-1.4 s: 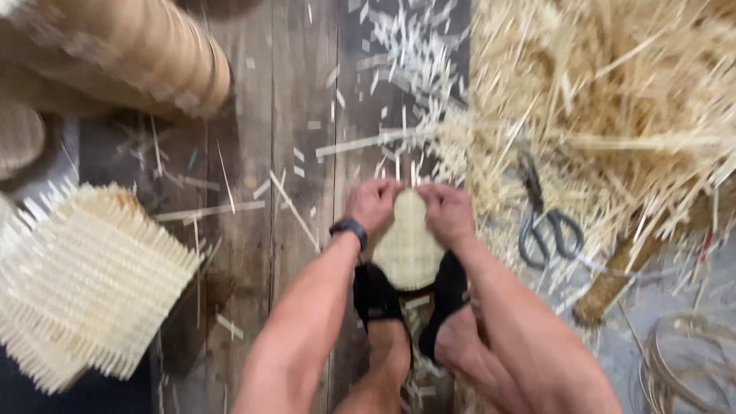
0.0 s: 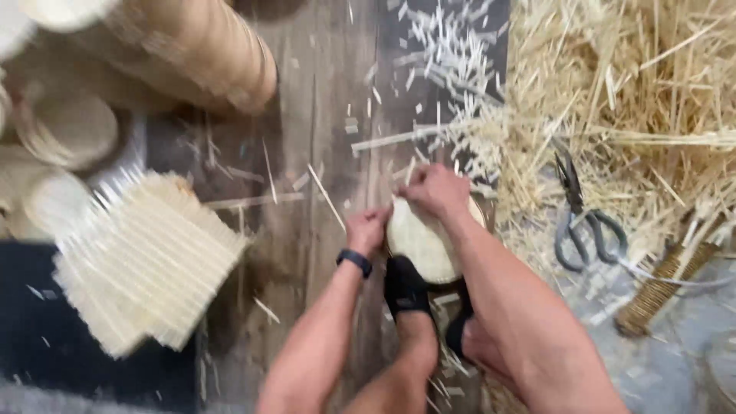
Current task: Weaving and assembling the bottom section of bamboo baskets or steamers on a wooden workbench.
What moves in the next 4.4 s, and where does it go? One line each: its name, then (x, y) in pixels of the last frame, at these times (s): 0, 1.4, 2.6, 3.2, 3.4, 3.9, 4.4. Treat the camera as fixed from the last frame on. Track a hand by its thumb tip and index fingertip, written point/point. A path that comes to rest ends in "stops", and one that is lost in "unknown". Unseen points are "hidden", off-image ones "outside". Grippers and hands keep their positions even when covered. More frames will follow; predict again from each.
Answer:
round woven bamboo tray: (432, 238) (444, 232) (461, 247) (450, 245) stops
large gray-handled scissors: (578, 210) (578, 210) (570, 226) (518, 263) (515, 256) (524, 247) (523, 242)
left hand: (390, 213)/(389, 220) (393, 208)/(392, 215) (478, 284)/(465, 220) (476, 276)/(454, 221) (476, 279)/(456, 223) (469, 285)/(467, 228) (474, 276)/(453, 219)
right hand: (395, 196)/(416, 194) (499, 250)/(502, 245) (569, 266)/(599, 243) (522, 291)/(549, 274) (528, 276)/(545, 268) (541, 261)/(552, 253) (533, 260)/(555, 254)

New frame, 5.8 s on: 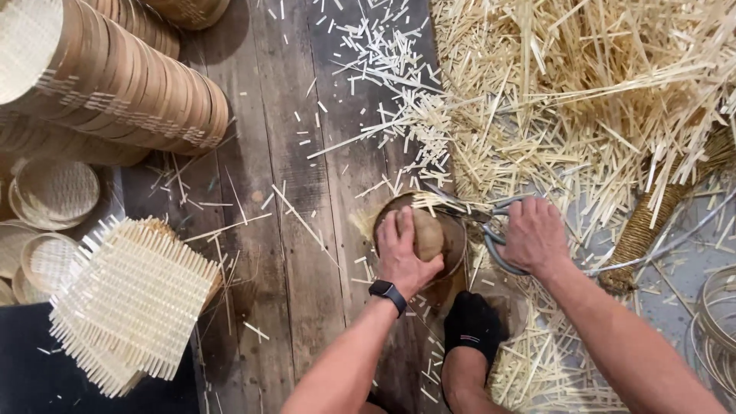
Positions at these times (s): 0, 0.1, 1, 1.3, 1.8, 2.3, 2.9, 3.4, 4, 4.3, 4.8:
round woven bamboo tray: (420, 238) (421, 236) (417, 240) (414, 242) (416, 244) (415, 241) (414, 244) (412, 249) (426, 263) (428, 268) (428, 262)
round dark wooden mold: (420, 238) (421, 236) (418, 240) (415, 241) (417, 243) (416, 240) (416, 243) (415, 250) (428, 267) (430, 272) (432, 261)
large gray-handled scissors: (477, 215) (479, 215) (483, 224) (489, 225) (482, 224) (478, 225) (472, 223) (474, 226) (535, 220) stops
left hand: (439, 257)/(402, 209) (438, 258)/(406, 205) (444, 260)/(412, 207) (445, 257)/(406, 207) (448, 261)/(424, 208) (448, 261)/(426, 209) (437, 272)/(440, 219) (419, 289)/(448, 242) (423, 213)/(414, 220) (410, 212)/(406, 213) (391, 259)/(385, 260)
right hand: (488, 235)/(521, 216) (498, 229)/(516, 215) (490, 239)/(522, 226) (500, 234)/(525, 232) (491, 242)/(519, 223) (490, 244)/(519, 237) (486, 237)/(516, 232) (495, 240)/(517, 243) (459, 246)/(465, 245) (464, 253)/(469, 252) (471, 269)/(470, 277)

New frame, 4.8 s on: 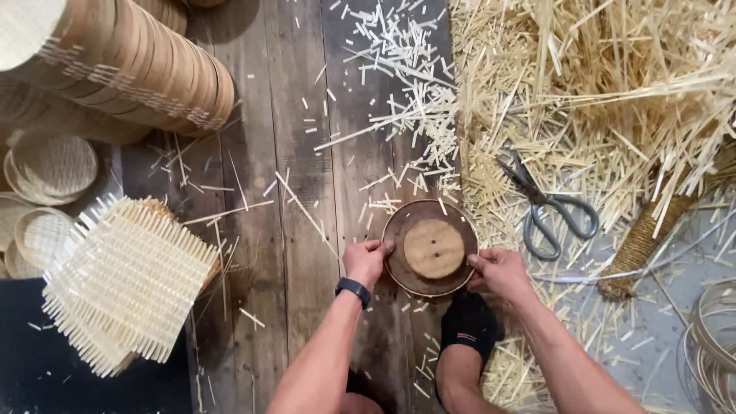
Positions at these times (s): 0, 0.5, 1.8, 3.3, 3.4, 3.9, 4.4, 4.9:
round woven bamboo tray: (429, 248) (428, 239) outside stops
round dark wooden mold: (431, 248) (430, 239) (465, 259) hidden hidden hidden hidden hidden
square woven bamboo mat: (133, 278) (133, 278) (133, 278) (397, 239) (408, 237) (416, 229) (416, 220) (420, 221)
left hand: (390, 244)/(384, 246) (404, 268)/(409, 270) (414, 213)/(411, 226) (393, 255)/(363, 226) (371, 237)/(342, 221) (375, 234)/(368, 228) (405, 269)/(421, 238) (417, 270)/(433, 228)
right hand: (470, 258)/(468, 267) (461, 267)/(462, 273) (491, 264)/(476, 241) (465, 238)/(469, 230) (468, 240)/(472, 231) (468, 237)/(474, 228) (463, 233)/(472, 226) (728, 327)/outside

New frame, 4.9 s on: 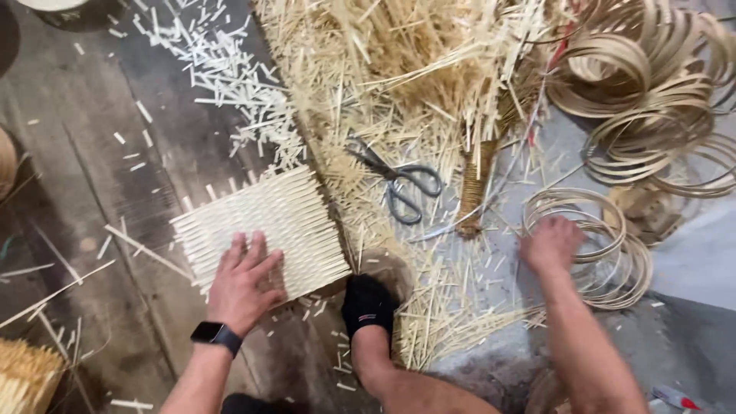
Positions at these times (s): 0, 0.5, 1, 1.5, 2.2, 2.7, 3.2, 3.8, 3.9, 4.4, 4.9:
thin bamboo hoop: (574, 224) (575, 230) (419, 233) (326, 306) (282, 276) (305, 306) (278, 257) (267, 254) (267, 249) (281, 249) (278, 252)
left hand: (281, 295)/(282, 248) (279, 297)/(284, 250) (295, 248)/(282, 221) (269, 266)/(280, 270) (213, 260)/(234, 269) (237, 255)/(239, 273) (198, 261)/(210, 281) (191, 260)/(204, 249) (197, 261)/(201, 252) (234, 266)/(230, 265) (231, 261)/(227, 261)
right hand: (523, 238)/(535, 226) (559, 236)/(562, 234) (490, 225)/(480, 233) (303, 257)/(301, 242) (323, 223)/(314, 223) (329, 235)/(338, 260) (340, 229)/(341, 260) (320, 224)/(316, 204) (317, 217)/(312, 198) (323, 221)/(325, 211) (315, 220)/(316, 211)

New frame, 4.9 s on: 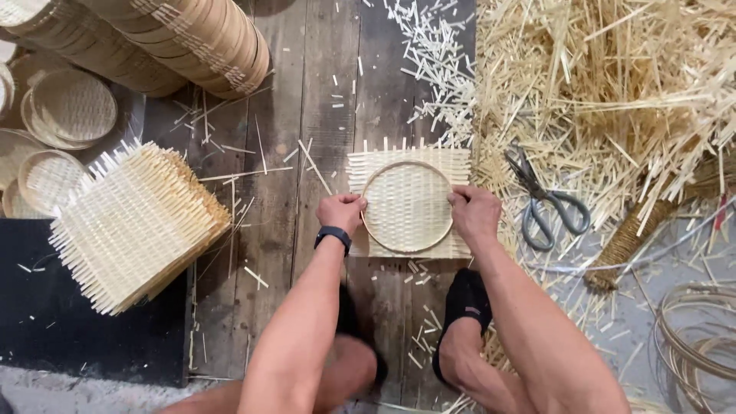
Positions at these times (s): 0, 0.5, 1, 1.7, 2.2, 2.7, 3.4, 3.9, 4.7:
round dark wooden mold: hidden hidden hidden hidden hidden (419, 163) (393, 195) (409, 203) (412, 205)
large gray-handled scissors: (539, 195) (539, 195) (539, 195) (539, 195) (539, 195) (539, 195) (510, 188) (489, 219) (474, 212)
square woven bamboo mat: (409, 204) (409, 204) (409, 204) (403, 192) (394, 196) (412, 141) (401, 190) (415, 200) (417, 203)
thin bamboo hoop: (407, 207) (408, 209) (407, 203) (404, 198) (396, 202) (412, 148) (394, 195) (409, 203) (412, 205)
left hand: (363, 198)/(359, 197) (362, 204)/(359, 203) (364, 203)/(359, 203) (385, 155)/(388, 152) (383, 147)/(378, 163) (404, 166)/(396, 141) (420, 208)/(385, 164) (427, 236)/(424, 178) (432, 227)/(415, 177)
right hand: (452, 193)/(455, 186) (452, 194)/(456, 189) (451, 195)/(457, 190) (395, 244)/(401, 262) (409, 147)/(408, 152) (578, 170)/(582, 172) (510, 222)/(528, 210) (485, 231)/(509, 221) (478, 223)/(500, 219)

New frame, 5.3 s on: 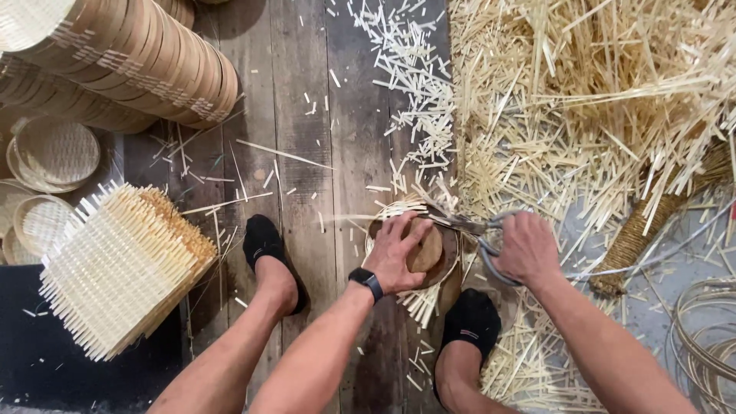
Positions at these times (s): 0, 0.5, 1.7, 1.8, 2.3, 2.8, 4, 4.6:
large gray-handled scissors: (477, 230) (482, 235) (486, 237) (487, 232) (478, 232) (470, 223) (486, 228) (558, 214)
left hand: (420, 274)/(428, 219) (434, 264)/(402, 210) (420, 279)/(424, 221) (416, 280)/(427, 224) (432, 273)/(411, 217) (417, 279)/(424, 225) (431, 267)/(412, 213) (411, 236)/(398, 205)
right hand: (485, 241)/(512, 228) (488, 247)/(519, 236) (491, 246)/(514, 239) (493, 246)/(517, 240) (491, 244)/(508, 230) (498, 234)/(509, 224) (498, 238)/(515, 231) (539, 237)/(567, 230)

